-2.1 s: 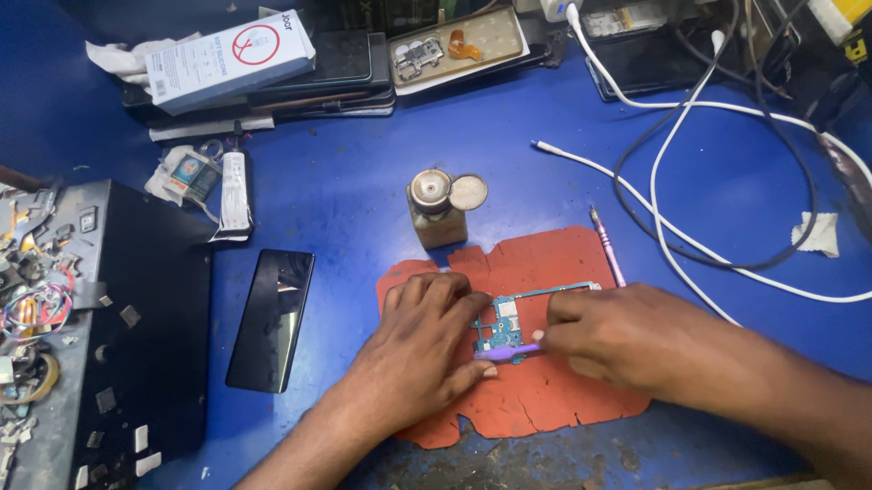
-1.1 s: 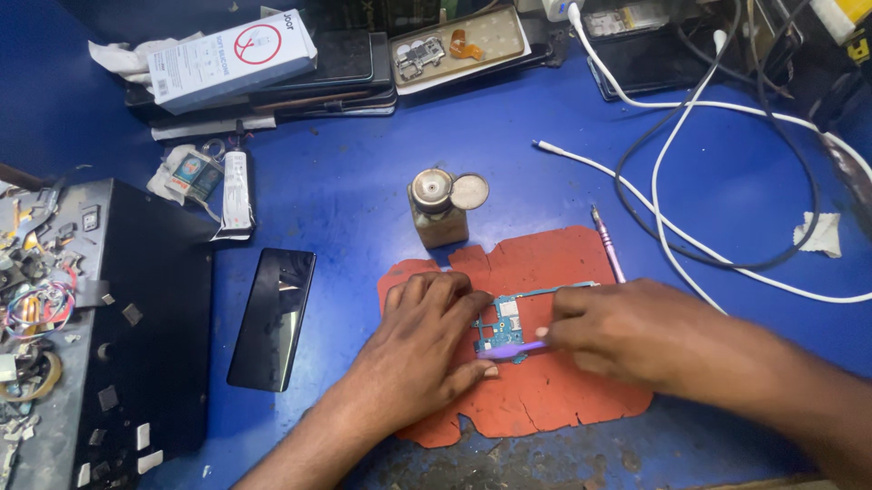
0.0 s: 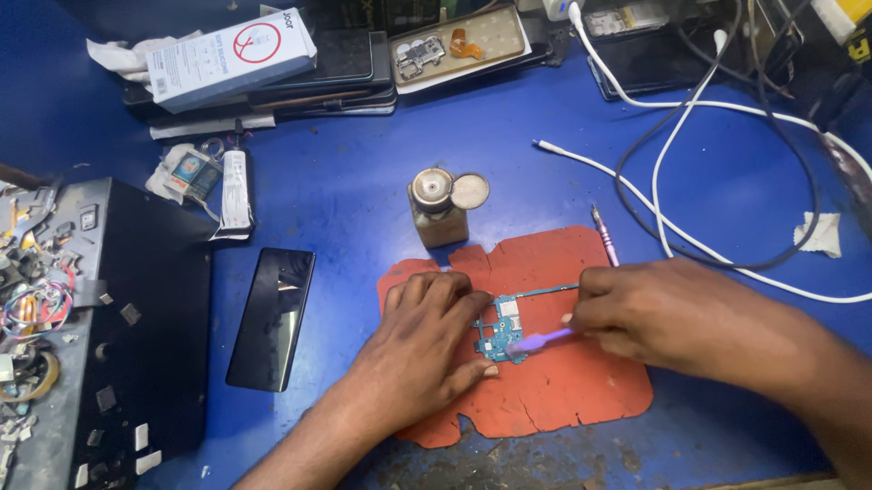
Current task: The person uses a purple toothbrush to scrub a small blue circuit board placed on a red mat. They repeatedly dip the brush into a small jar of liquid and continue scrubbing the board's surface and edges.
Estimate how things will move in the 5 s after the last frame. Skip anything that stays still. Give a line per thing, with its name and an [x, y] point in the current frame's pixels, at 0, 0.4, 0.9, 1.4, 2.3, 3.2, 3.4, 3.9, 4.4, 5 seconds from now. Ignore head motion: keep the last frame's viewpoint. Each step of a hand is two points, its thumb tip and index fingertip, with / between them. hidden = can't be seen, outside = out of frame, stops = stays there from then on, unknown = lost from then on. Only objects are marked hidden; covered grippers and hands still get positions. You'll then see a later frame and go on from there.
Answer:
purple toothbrush: [548, 338] [537, 335] [527, 343] [519, 337] [527, 345] [538, 342] [523, 347] [526, 345] [538, 345] [523, 342]
right hand: [586, 352]/[575, 342] [583, 352]/[572, 341] [578, 357]/[566, 346] [579, 351]/[565, 338] [576, 361]/[574, 351] [591, 360]/[560, 342] [575, 365]/[558, 351] [581, 361]/[561, 346] [584, 363]/[571, 351] [572, 360]/[560, 343]

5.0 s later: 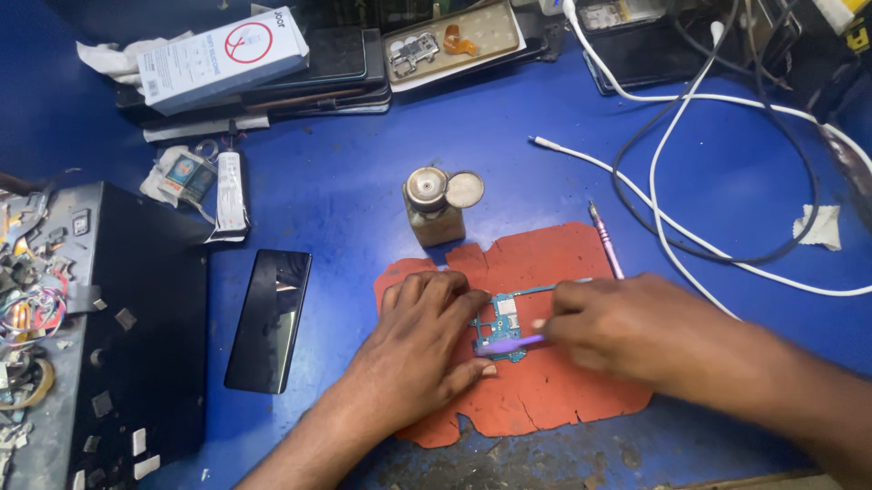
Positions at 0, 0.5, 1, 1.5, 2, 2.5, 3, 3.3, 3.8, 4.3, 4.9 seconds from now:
purple toothbrush: [522, 342] [526, 335] [530, 343] [512, 351] [538, 345] [508, 352] [545, 344] [543, 343] [512, 347] [536, 329] [535, 331]

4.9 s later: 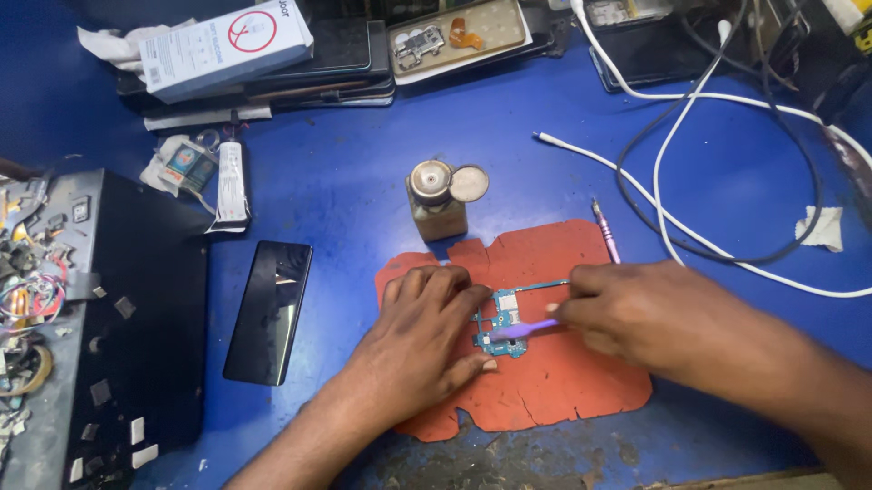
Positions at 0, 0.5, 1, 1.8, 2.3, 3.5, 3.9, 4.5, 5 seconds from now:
purple toothbrush: [535, 327] [529, 335] [515, 337] [538, 335] [511, 330] [513, 322] [536, 315] [534, 325] [510, 333]
right hand: [581, 345]/[553, 325] [567, 353]/[558, 337] [577, 353]/[561, 336] [589, 347]/[555, 329] [570, 343]/[532, 321] [579, 338]/[553, 322] [596, 332]/[561, 318] [596, 342]/[559, 330] [580, 350]/[555, 332]

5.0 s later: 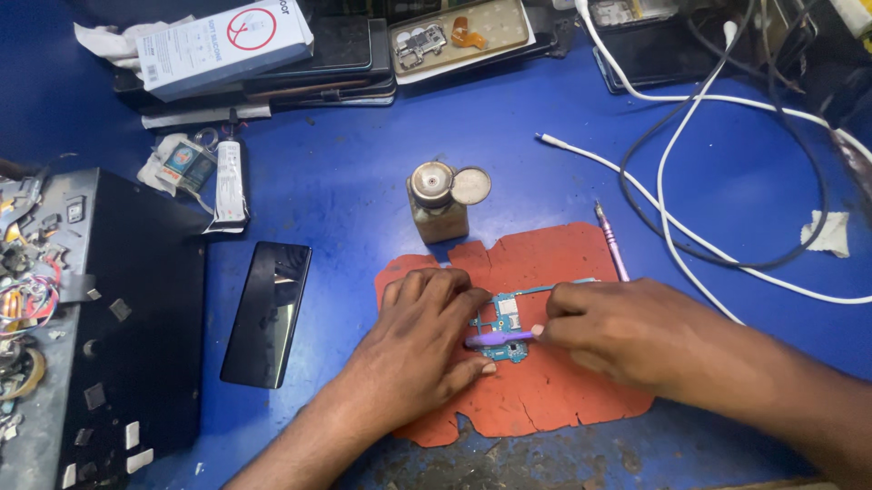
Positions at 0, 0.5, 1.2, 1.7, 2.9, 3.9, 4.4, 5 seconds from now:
purple toothbrush: [511, 336] [530, 330] [514, 340] [533, 334] [539, 331] [526, 332] [537, 332] [533, 340]
right hand: [582, 354]/[556, 336] [595, 351]/[568, 337] [593, 360]/[572, 343] [597, 351]/[572, 337] [601, 346]/[580, 332] [591, 350]/[573, 339] [597, 357]/[570, 342] [608, 362]/[576, 347]

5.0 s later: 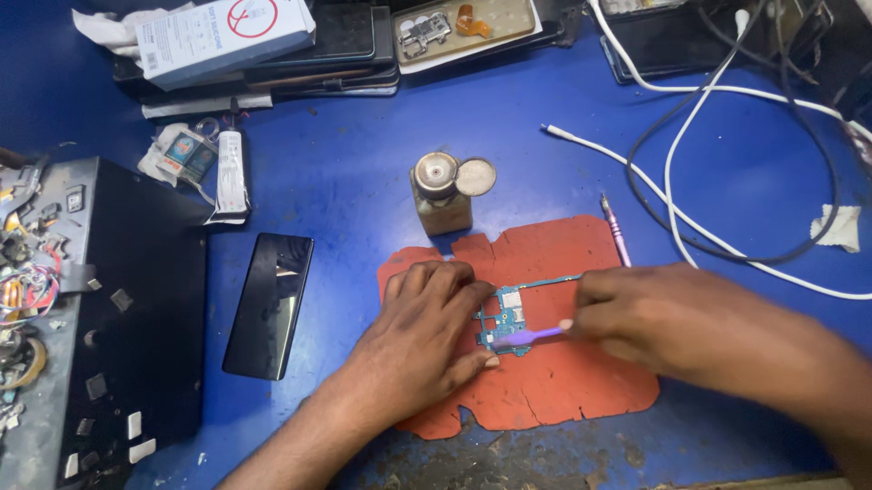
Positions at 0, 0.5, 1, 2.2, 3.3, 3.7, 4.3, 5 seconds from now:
purple toothbrush: [537, 335] [516, 340] [537, 336] [520, 341] [550, 321] [534, 324] [547, 322] [538, 327]
right hand: [613, 357]/[581, 342] [604, 356]/[572, 341] [598, 353]/[572, 340] [595, 357]/[569, 344] [610, 340]/[579, 324] [601, 344]/[577, 332] [605, 343]/[581, 328] [598, 350]/[576, 335]

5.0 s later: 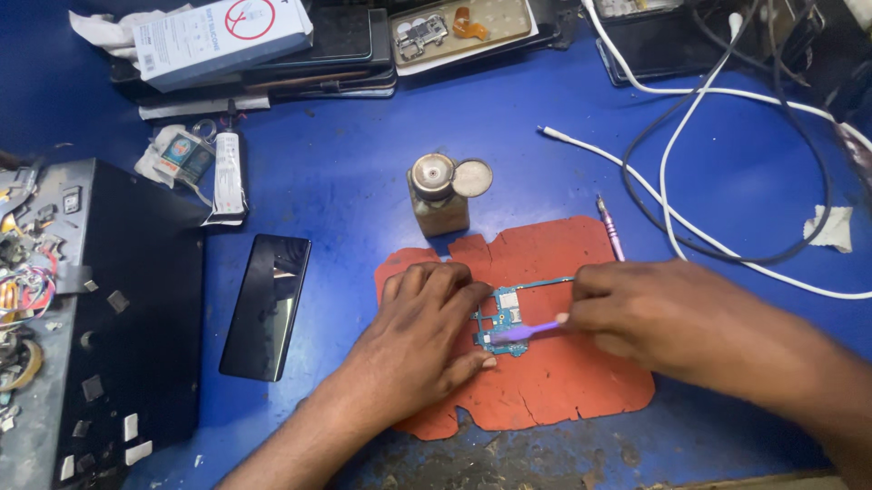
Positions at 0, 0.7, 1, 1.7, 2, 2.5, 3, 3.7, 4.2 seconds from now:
purple toothbrush: [534, 329] [527, 333] [534, 333] [525, 340] [530, 336] [523, 341] [520, 340] [515, 342] [539, 322]

